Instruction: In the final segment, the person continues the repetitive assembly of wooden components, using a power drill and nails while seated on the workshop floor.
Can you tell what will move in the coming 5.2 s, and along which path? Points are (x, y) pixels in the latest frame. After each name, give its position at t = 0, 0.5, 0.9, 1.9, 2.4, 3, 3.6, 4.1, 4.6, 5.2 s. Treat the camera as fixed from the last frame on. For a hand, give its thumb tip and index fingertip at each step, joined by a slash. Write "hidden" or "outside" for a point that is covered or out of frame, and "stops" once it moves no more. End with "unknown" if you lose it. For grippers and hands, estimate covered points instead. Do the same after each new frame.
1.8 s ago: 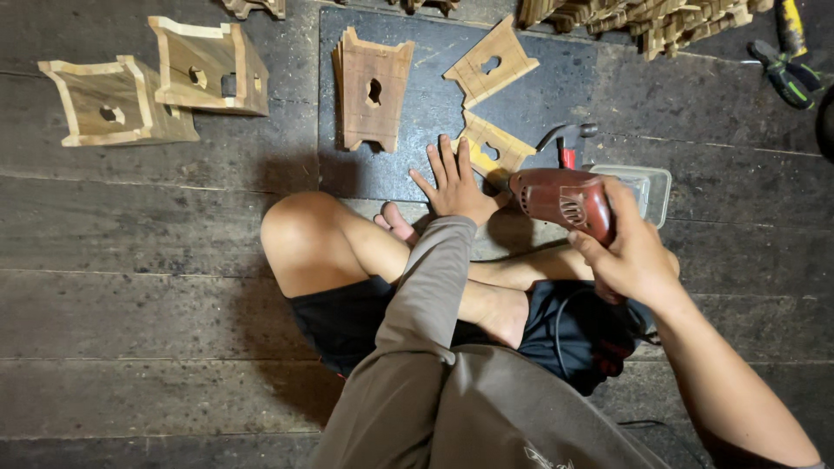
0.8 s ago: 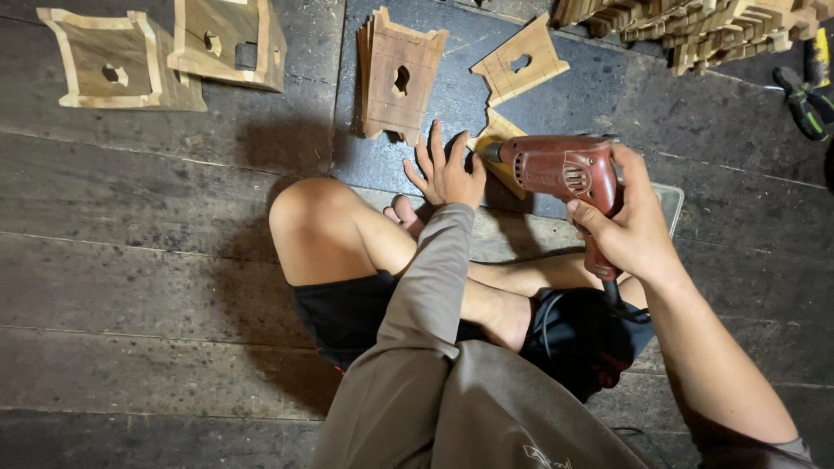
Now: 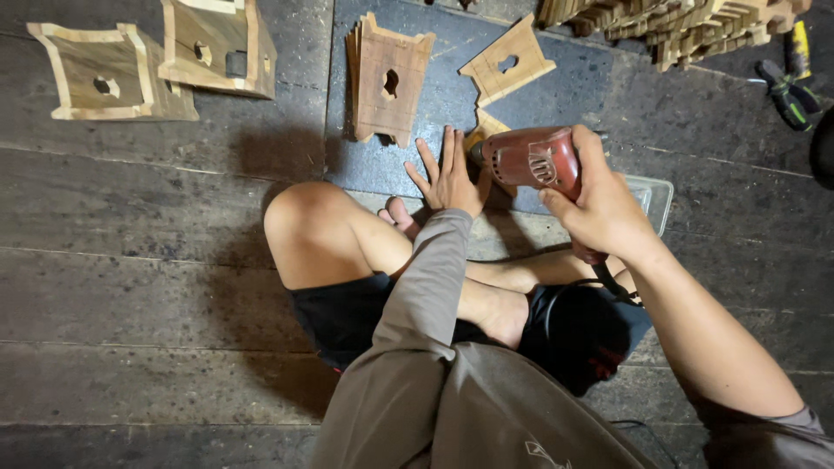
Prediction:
red corded power drill: (537, 160) (572, 180) (575, 191) (557, 190) (638, 235) (618, 235) (603, 227) (599, 229) (583, 222) (605, 217)
wooden panel with yellow patch: (491, 141) (497, 149) (499, 151) (498, 149) (506, 167) (495, 161) (513, 159) stops
left hand: (489, 172)/(457, 134) (481, 175)/(459, 132) (482, 178)/(459, 132) (504, 187)/(458, 134) (489, 198)/(509, 151) (485, 180)/(487, 129) (506, 194)/(486, 140) (507, 196)/(488, 142) (520, 209)/(486, 144) (508, 207)/(484, 142)
right hand: (543, 196)/(566, 129) (579, 219)/(605, 159) (581, 224)/(605, 170) (556, 222)/(579, 155) (645, 270)/(689, 222) (621, 270)/(661, 224) (608, 261)/(643, 214) (610, 264)/(639, 214) (582, 257)/(608, 195) (617, 254)/(637, 198)

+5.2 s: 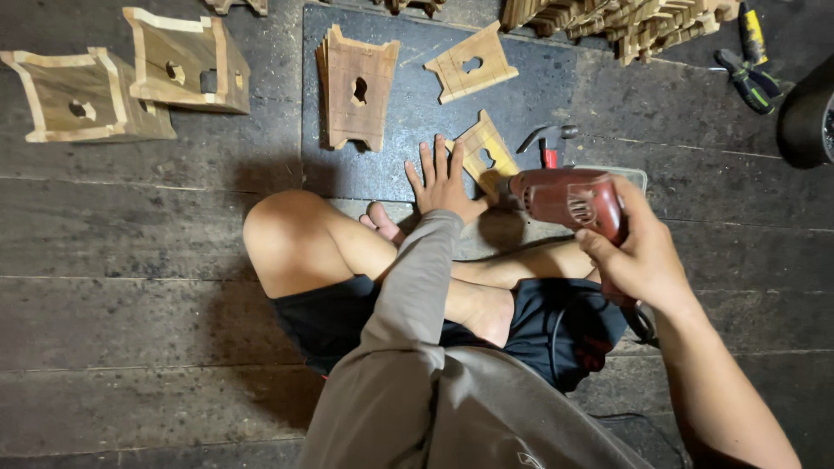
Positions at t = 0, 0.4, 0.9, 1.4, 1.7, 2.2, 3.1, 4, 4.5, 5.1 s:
red corded power drill: (572, 202) (548, 168) (535, 164) (532, 162) (527, 163) (517, 158) (551, 185) (528, 184) (573, 201) (653, 237)
wooden panel with yellow patch: (485, 156) (478, 153) (477, 153) (476, 153) (478, 153) (478, 152) (483, 153) (481, 151) (477, 153) (466, 147)
left hand: (486, 204)/(458, 142) (454, 160)/(446, 135) (454, 159)/(444, 138) (453, 159)/(444, 137) (457, 163)/(445, 139) (468, 176)/(444, 135) (467, 178)/(447, 132) (487, 188)/(446, 136) (478, 188)/(446, 133) (487, 186)/(467, 142)
right hand: (586, 237)/(601, 181) (560, 201)/(580, 147) (544, 196)/(564, 139) (539, 195)/(558, 137) (529, 195)/(551, 132) (522, 190)/(538, 127) (560, 215)/(579, 162) (531, 217)/(551, 151) (581, 235)/(615, 181) (658, 274)/(656, 251)

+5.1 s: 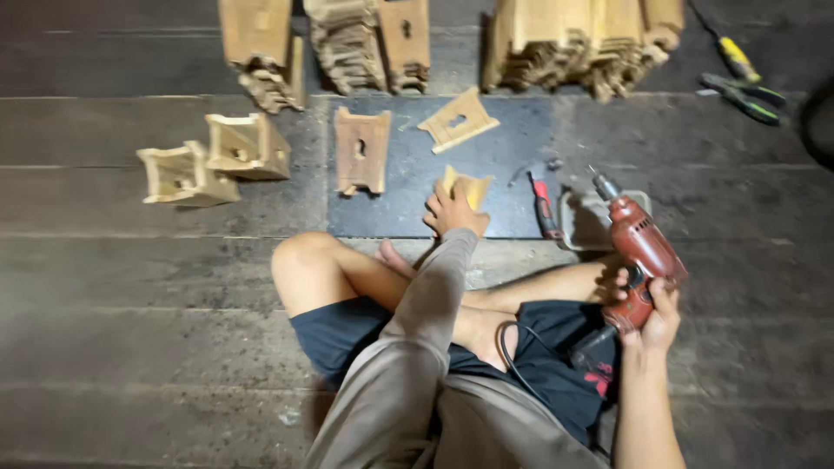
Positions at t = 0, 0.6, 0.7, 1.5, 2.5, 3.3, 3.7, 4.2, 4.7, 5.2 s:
red corded power drill: (642, 248) (634, 251) (635, 253) (627, 254) (626, 243) (569, 241) (557, 229) (551, 228) (523, 221) (510, 211)
wooden panel with yellow patch: (467, 190) (367, 138) (368, 152) stops
pale wooden panel with keyhole cutout: (459, 120) (459, 120) (459, 120) (459, 120) (465, 121) (474, 188) stops
left hand: (484, 219)/(463, 184) (403, 169)/(371, 136) (438, 174)/(427, 140) (619, 415)/(646, 396) (474, 146)/(456, 126) (465, 210)/(444, 184) (481, 217)/(448, 187) (482, 216)/(446, 186) (489, 217)/(444, 186) (495, 218)/(445, 186)
right hand: (653, 283)/(651, 262) (639, 276)/(641, 251) (637, 277)/(640, 254) (629, 271)/(648, 262) (618, 270)/(635, 254) (568, 272)/(594, 237) (557, 260)/(586, 221) (551, 255)/(576, 214) (525, 249)/(551, 196) (511, 239)/(527, 186)

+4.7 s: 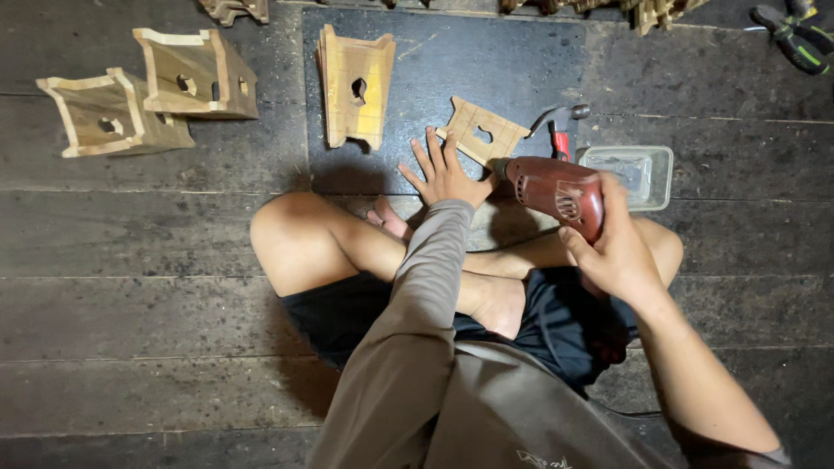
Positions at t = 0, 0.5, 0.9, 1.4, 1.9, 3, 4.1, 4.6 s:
red corded power drill: (558, 194) (543, 182) (556, 176) (521, 144) (513, 143) (509, 140) (521, 159) (518, 156)
pale wooden panel with keyhole cutout: (483, 134) (480, 135) (478, 135) (467, 136) (465, 134) (466, 136) (474, 133) (473, 134)
left hand: (498, 173)/(448, 133) (507, 175)/(448, 134) (490, 183)/(448, 132) (452, 150)/(436, 132) (451, 149)/(436, 133) (472, 159)/(441, 125) (486, 167)/(438, 126) (487, 168)/(439, 126)
right hand: (558, 229)/(594, 166) (543, 218)/(566, 151) (570, 215)/(589, 148) (533, 175)/(551, 107) (519, 172)/(536, 107) (519, 175)/(536, 104) (524, 195)/(549, 127) (523, 190)/(540, 121)

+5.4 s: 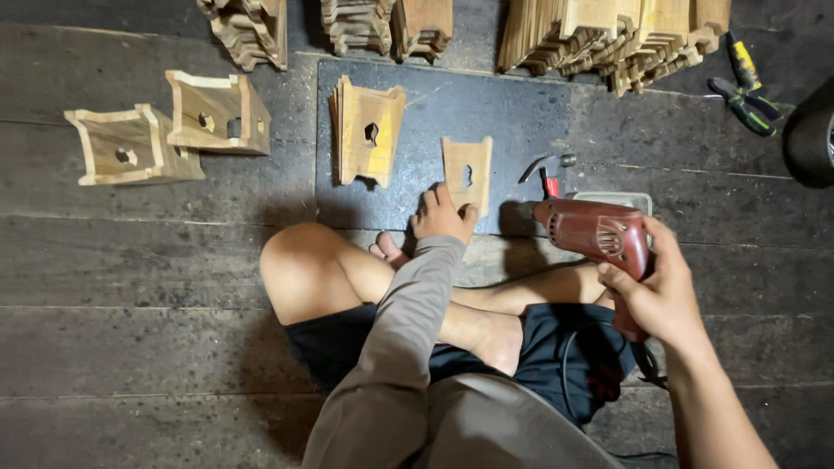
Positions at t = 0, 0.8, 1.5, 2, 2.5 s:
red corded power drill: (599, 233) (566, 229) (556, 228) (547, 229) (548, 230)
pale wooden panel with keyhole cutout: (467, 176) (485, 180) stops
left hand: (471, 209)/(444, 188) (480, 212)/(465, 167) stops
right hand: (606, 269)/(636, 218) (574, 259)/(597, 206) (559, 254)/(582, 197) stops

